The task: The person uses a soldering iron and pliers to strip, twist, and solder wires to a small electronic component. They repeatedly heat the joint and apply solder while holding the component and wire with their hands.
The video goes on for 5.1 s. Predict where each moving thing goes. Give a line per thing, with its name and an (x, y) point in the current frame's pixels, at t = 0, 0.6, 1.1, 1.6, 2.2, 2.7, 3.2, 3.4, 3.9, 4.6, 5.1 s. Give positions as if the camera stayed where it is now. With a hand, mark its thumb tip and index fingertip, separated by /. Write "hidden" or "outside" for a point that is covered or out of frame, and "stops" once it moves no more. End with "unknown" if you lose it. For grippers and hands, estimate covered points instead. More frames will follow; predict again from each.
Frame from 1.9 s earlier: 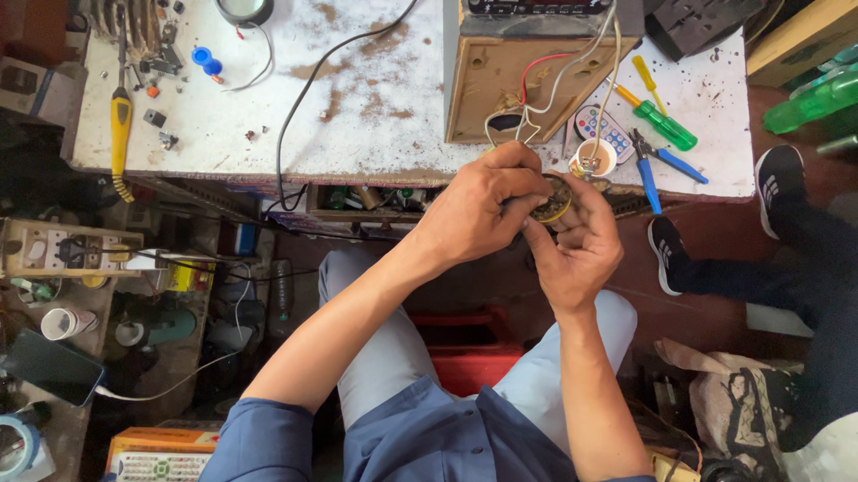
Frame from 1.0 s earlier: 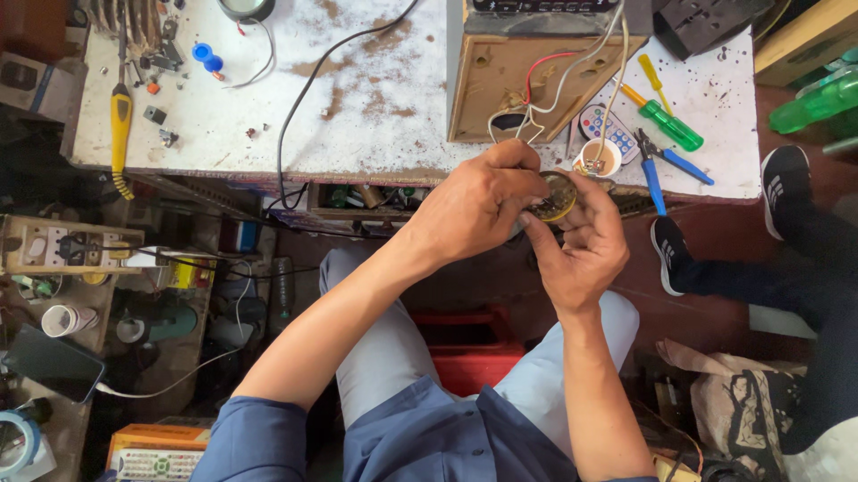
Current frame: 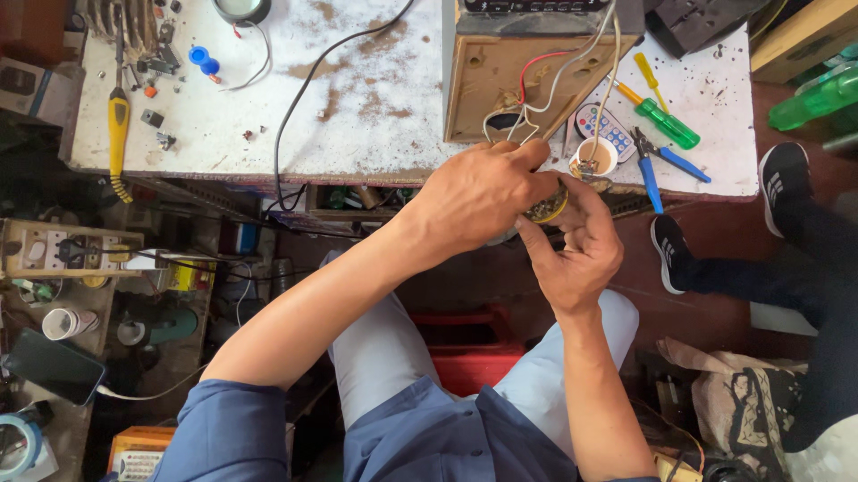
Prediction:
yellow soldering iron: (118, 118) (118, 118) (118, 118) (83, 166) (494, 320) (702, 239) (664, 170) (663, 170) (644, 170) (660, 175) (788, 246)
round yellow flux tin: (548, 204) (715, 188) hidden hidden (720, 99) stops
small metal potentiometer on cream cable: (586, 166) (586, 166) (586, 166) (586, 166) (586, 166) (586, 166) (591, 174) (587, 181) (577, 185) (581, 179) (586, 180)
thin white wire: (527, 130) (523, 126) hidden hidden (525, 156) (546, 126) (545, 132) stops
left hand: (525, 204)/(537, 188) (480, 182)/(513, 157) (218, 179)/(193, 164) (109, 199)/(95, 207) (497, 391)/(475, 380) (518, 193)/(557, 161) (546, 185)/(565, 175) (552, 179)/(563, 173) (558, 194)/(557, 186) (551, 182)/(548, 180) (559, 185)/(558, 185)
right hand: (518, 219)/(564, 175) (683, 186)/(730, 170) unknown

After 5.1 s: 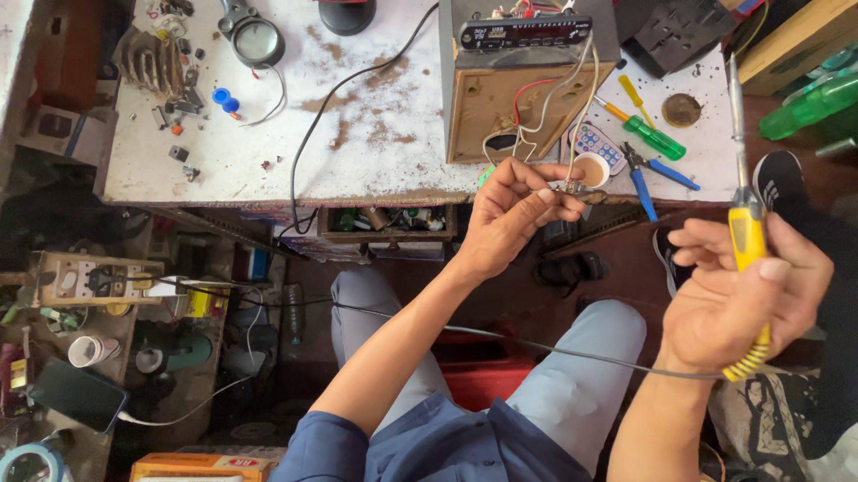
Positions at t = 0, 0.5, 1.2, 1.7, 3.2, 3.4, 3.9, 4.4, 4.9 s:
yellow soldering iron: (747, 234) (756, 272) (664, 330) (645, 314) (660, 316) (672, 315) (673, 315) (652, 296) (653, 298)
right hand: (773, 266)/(764, 225) (757, 304)/(773, 282) (693, 335)/(686, 339) (672, 318)/(665, 321) (682, 325)/(678, 326) (697, 325)/(694, 326) (701, 324)/(697, 327) (671, 309)/(674, 300) (671, 311)/(674, 301)

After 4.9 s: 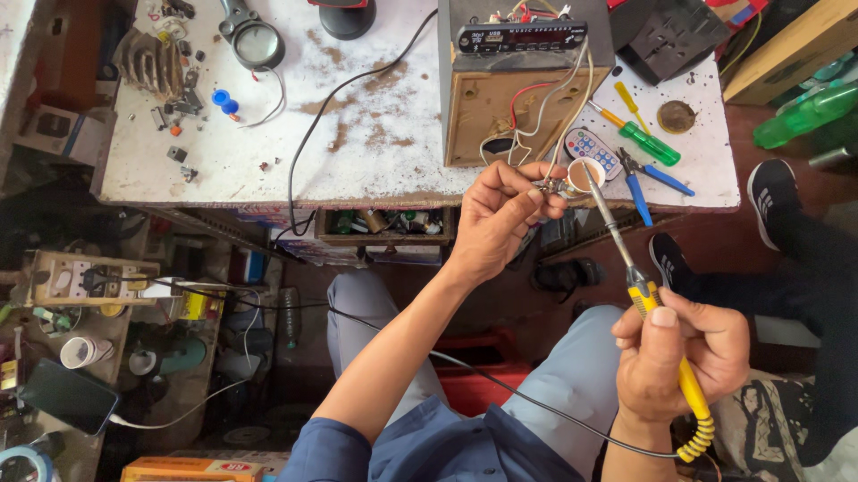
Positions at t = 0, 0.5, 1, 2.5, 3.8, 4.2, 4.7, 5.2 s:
yellow soldering iron: (645, 297) (636, 315) (619, 319) (626, 316) (607, 183) (618, 194) stops
right hand: (663, 311)/(667, 301) (658, 328)/(658, 322) (625, 327)/(637, 317) (643, 325)/(647, 312) (567, 195)/(591, 171) (577, 190)/(596, 186) (575, 194)/(591, 199) (576, 199)/(597, 202)

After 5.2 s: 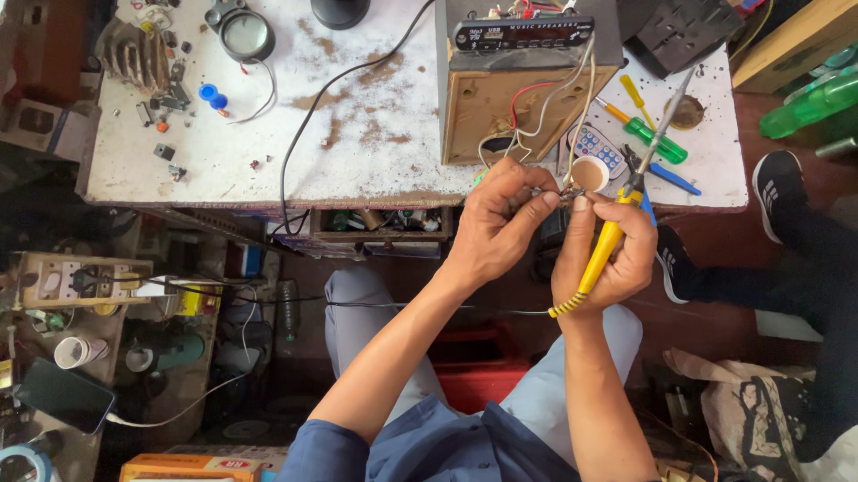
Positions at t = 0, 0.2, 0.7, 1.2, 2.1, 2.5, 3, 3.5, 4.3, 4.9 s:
yellow soldering iron: (626, 204) (624, 202) (623, 201) (614, 203) (657, 321) (652, 319) (650, 318) (650, 316) (678, 320) (652, 320)
right hand: (583, 201)/(605, 206) (581, 201)/(604, 206) (578, 199)/(603, 205) (580, 206)/(595, 210) (663, 332)/(675, 316) (658, 328)/(663, 311) (659, 326)/(663, 311) (653, 326)/(660, 310) (686, 333)/(696, 312) (660, 332)/(668, 314)

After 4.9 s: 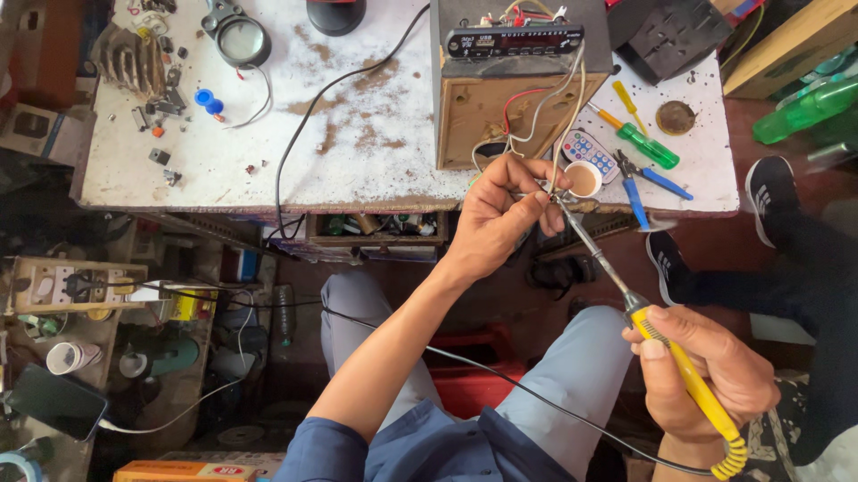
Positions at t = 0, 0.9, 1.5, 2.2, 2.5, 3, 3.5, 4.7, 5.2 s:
yellow soldering iron: (645, 320) (651, 322) (660, 324) (669, 326) (679, 290) (616, 198) (613, 194) (621, 184) (628, 187)
left hand: (539, 195)/(532, 197) (542, 196)/(534, 197) (533, 192)/(528, 194) (528, 188)/(524, 193) (533, 186)/(533, 191) (537, 186)/(538, 188) (544, 185)/(543, 185) (557, 196)/(566, 181) (557, 197)/(552, 188)
right hand: (653, 331)/(661, 314) (660, 332)/(666, 316) (670, 336)/(678, 310) (683, 339)/(697, 316) (682, 310)/(702, 284) (578, 205)/(598, 194) (585, 200)/(600, 191) (596, 185)/(607, 182) (596, 185)/(615, 185)

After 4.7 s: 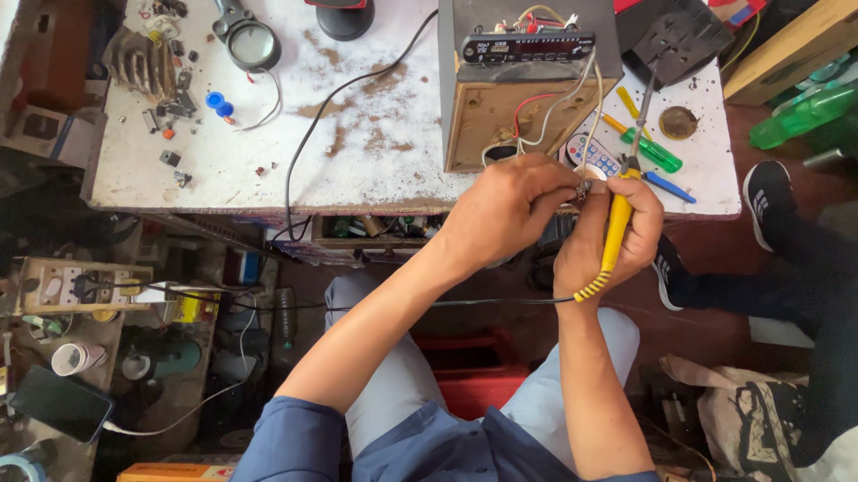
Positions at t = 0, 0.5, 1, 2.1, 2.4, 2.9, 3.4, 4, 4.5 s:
yellow soldering iron: (627, 185) (634, 187) (641, 183) (656, 183) (657, 181) (649, 180) (649, 176) stops
left hand: (565, 196)/(573, 182) (564, 197)/(560, 189) (566, 200)/(563, 189) (573, 179)/(598, 161) (582, 174)/(569, 139) (577, 172)/(592, 167) (581, 178)/(590, 168) (584, 180)/(585, 166) (577, 187)/(580, 151)
right hand: (603, 185)/(614, 183) (603, 186)/(622, 186) (603, 189)/(632, 183) (618, 178)/(640, 181) (619, 179)/(639, 183) (614, 176)/(635, 178) (611, 176)/(634, 177) (614, 174)/(636, 176) (618, 175)/(639, 178)

